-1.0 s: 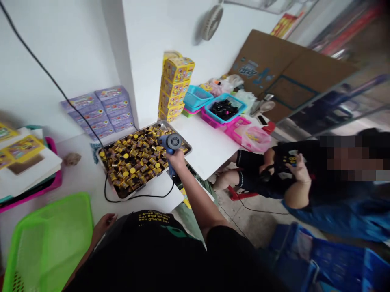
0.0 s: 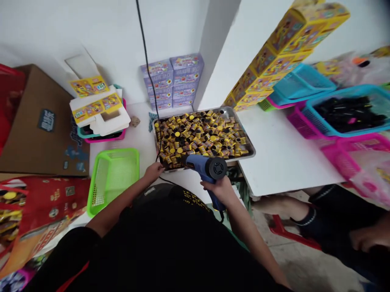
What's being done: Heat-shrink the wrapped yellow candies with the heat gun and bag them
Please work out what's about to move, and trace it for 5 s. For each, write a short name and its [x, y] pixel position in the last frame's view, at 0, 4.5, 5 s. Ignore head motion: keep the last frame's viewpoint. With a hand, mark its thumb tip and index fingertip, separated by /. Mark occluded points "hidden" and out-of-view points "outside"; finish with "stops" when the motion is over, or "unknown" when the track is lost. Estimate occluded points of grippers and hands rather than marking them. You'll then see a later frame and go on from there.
blue heat gun: [206, 168] [255, 154] [235, 110]
left hand: [189, 173]/[190, 172] [237, 122]/[239, 120] [212, 143]/[216, 144]
right hand: [229, 186]/[235, 183] [270, 163]/[274, 165] [253, 122]/[256, 123]

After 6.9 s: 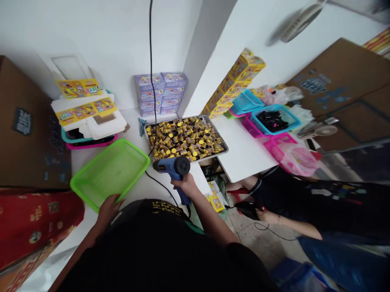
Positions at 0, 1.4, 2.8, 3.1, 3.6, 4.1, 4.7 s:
blue heat gun: [172, 167] [221, 186] hidden [234, 197] [238, 179] [215, 176] [214, 159]
green plastic basket: [111, 173] [108, 178] [136, 156] stops
left hand: [148, 204]/[147, 201] [146, 207]/[145, 204] [208, 166]/[212, 168] [214, 163]/[215, 164] [217, 162]/[219, 161] [205, 166]/[204, 166] [168, 193]/[167, 196]
right hand: [199, 185]/[204, 182] [243, 200]/[239, 197] unknown

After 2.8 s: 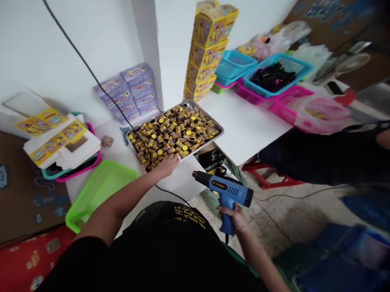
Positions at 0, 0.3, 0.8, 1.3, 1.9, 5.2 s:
blue heat gun: hidden [233, 193] [232, 174] [207, 177] [198, 161] [168, 181]
left hand: [198, 168]/[204, 167] [206, 161]/[208, 162] [209, 159]/[211, 157] [195, 168]/[195, 168] [162, 208]/[164, 211] [124, 220]/[121, 219]

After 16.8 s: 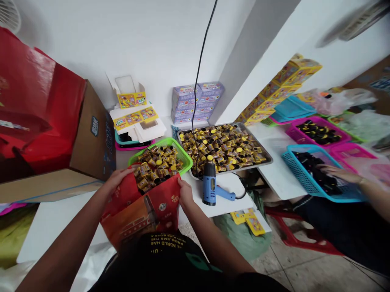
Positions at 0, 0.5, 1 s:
red printed tote bag of candies: [143, 207] [144, 215] [139, 218]
left hand: [162, 173]/[161, 176] [165, 183]/[161, 179] [142, 191]/[143, 192]

